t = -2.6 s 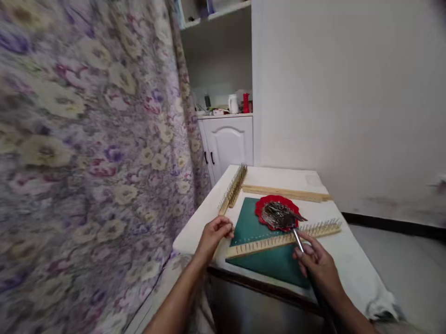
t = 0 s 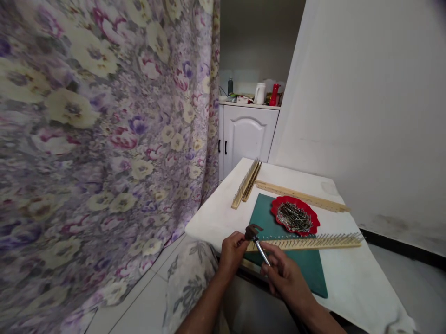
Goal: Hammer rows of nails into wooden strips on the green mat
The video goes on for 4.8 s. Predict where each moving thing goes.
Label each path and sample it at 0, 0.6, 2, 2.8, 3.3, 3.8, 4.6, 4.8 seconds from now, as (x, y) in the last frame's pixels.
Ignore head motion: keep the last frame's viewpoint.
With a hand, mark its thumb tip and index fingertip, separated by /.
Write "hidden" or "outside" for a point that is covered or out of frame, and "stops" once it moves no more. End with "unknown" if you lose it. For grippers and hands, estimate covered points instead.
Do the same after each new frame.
claw hammer: (263, 253) (295, 248) (347, 242) (342, 243) (342, 243) (340, 244) (338, 247) (337, 250)
left hand: (248, 242)/(249, 246) (247, 242)/(250, 242) (291, 217)/(289, 219) (288, 214)/(287, 216) (286, 209)/(288, 212) (289, 214)/(287, 214) (279, 199)/(276, 197) (257, 206)/(253, 205)
right hand: (263, 264)/(259, 246) (297, 259)/(292, 240) (350, 247)/(343, 232) (344, 247)/(338, 235) (345, 248)/(338, 235) (341, 248)/(335, 235) (340, 252)/(335, 235) (338, 256)/(334, 236)

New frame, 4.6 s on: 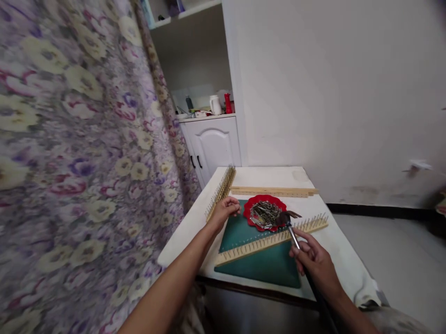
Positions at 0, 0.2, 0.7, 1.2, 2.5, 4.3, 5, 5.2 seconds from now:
claw hammer: (295, 240) (293, 244) (287, 248) (287, 249) (228, 274) (295, 234) (293, 235) (293, 237)
left hand: (240, 206)/(239, 205) (215, 222)/(214, 220) (213, 261)/(214, 262) (215, 261)/(217, 263) (219, 264)/(222, 267) (260, 216)/(260, 218) (257, 216)/(258, 216) (252, 216)/(253, 216)
right hand: (294, 246)/(293, 228) (292, 250)/(292, 230) (287, 256)/(288, 235) (287, 258)/(287, 236) (226, 285)/(226, 265) (295, 239)/(294, 225) (292, 240)/(291, 227) (292, 242)/(292, 227)

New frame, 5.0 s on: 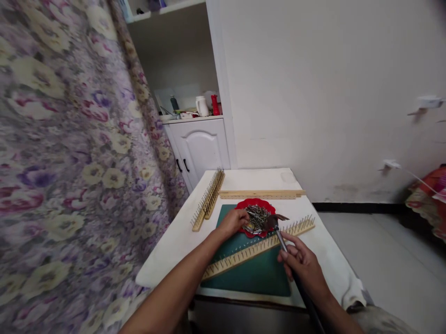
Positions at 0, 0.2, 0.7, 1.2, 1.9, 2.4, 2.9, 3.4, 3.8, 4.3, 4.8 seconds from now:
claw hammer: (282, 243) (283, 246) (279, 254) (279, 255) (276, 257) (275, 258) (220, 288) (206, 291) (206, 292) (205, 293) (235, 272)
left hand: (246, 224)/(248, 224) (241, 225)/(242, 224) (191, 266)/(192, 266) (199, 275)/(200, 275) (199, 273)/(202, 274) (200, 272)/(203, 274) (200, 274)/(203, 275) stops
right hand: (282, 250)/(281, 234) (282, 252)/(281, 234) (279, 262)/(279, 240) (279, 264)/(278, 242) (276, 268)/(275, 247) (275, 271)/(274, 248) (217, 302)/(219, 276) (204, 304)/(204, 281) (206, 304)/(205, 280) (205, 307)/(203, 283) (235, 284)/(235, 258)

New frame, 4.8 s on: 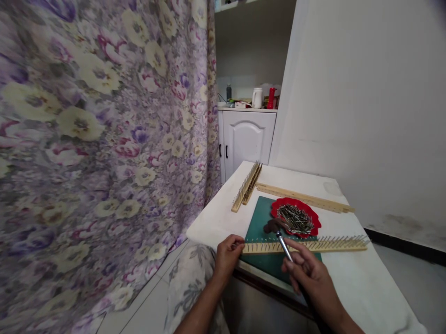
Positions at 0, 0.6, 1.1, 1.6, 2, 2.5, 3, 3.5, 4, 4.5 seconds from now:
claw hammer: (286, 250) (343, 240) (341, 238) (339, 240) (338, 245) (331, 249) (327, 254) (326, 255) stops
left hand: (244, 245)/(245, 243) (270, 218)/(272, 221) (291, 219)/(286, 220) (286, 211)/(284, 214) (299, 229)/(300, 233) (308, 261)/(309, 266) (309, 269)/(312, 275) (255, 256)/(254, 258) (245, 246)/(244, 247) (245, 247)/(246, 250)
right hand: (289, 259)/(285, 239) (346, 247)/(341, 231) (345, 245)/(338, 230) (342, 246)/(335, 231) (333, 247)/(334, 231) (328, 255)/(327, 236) (325, 262)/(323, 241) (326, 265)/(324, 244) stops

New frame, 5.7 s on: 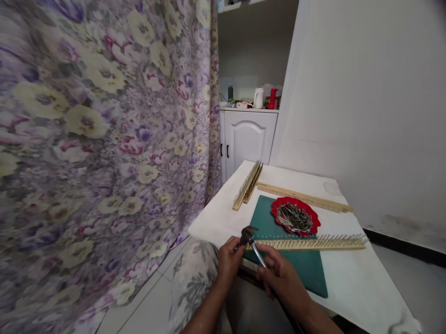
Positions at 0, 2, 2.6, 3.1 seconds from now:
claw hammer: (259, 256) (365, 250) (386, 255) (403, 259)
right hand: (259, 268)/(254, 248) (369, 259)/(362, 240) (391, 262)/(383, 243) (406, 266)/(398, 248)

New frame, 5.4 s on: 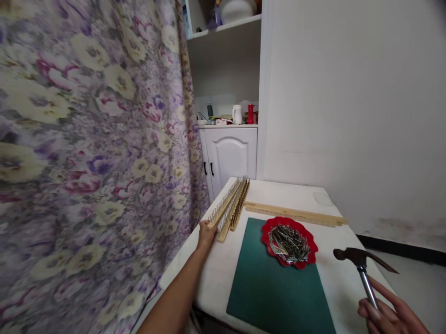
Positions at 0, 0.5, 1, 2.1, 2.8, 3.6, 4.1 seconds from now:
claw hammer: hidden hidden hidden (400, 289) hidden hidden outside
plain wooden strip: (291, 215) (291, 215) (291, 215) (291, 215) (289, 208) (295, 205) (330, 205)
left hand: (215, 226)/(210, 222) (216, 232)/(213, 228) (216, 234)/(215, 229) (204, 218)/(204, 212) (277, 209)/(280, 208) (283, 204)/(286, 205) (311, 201)/(314, 202)

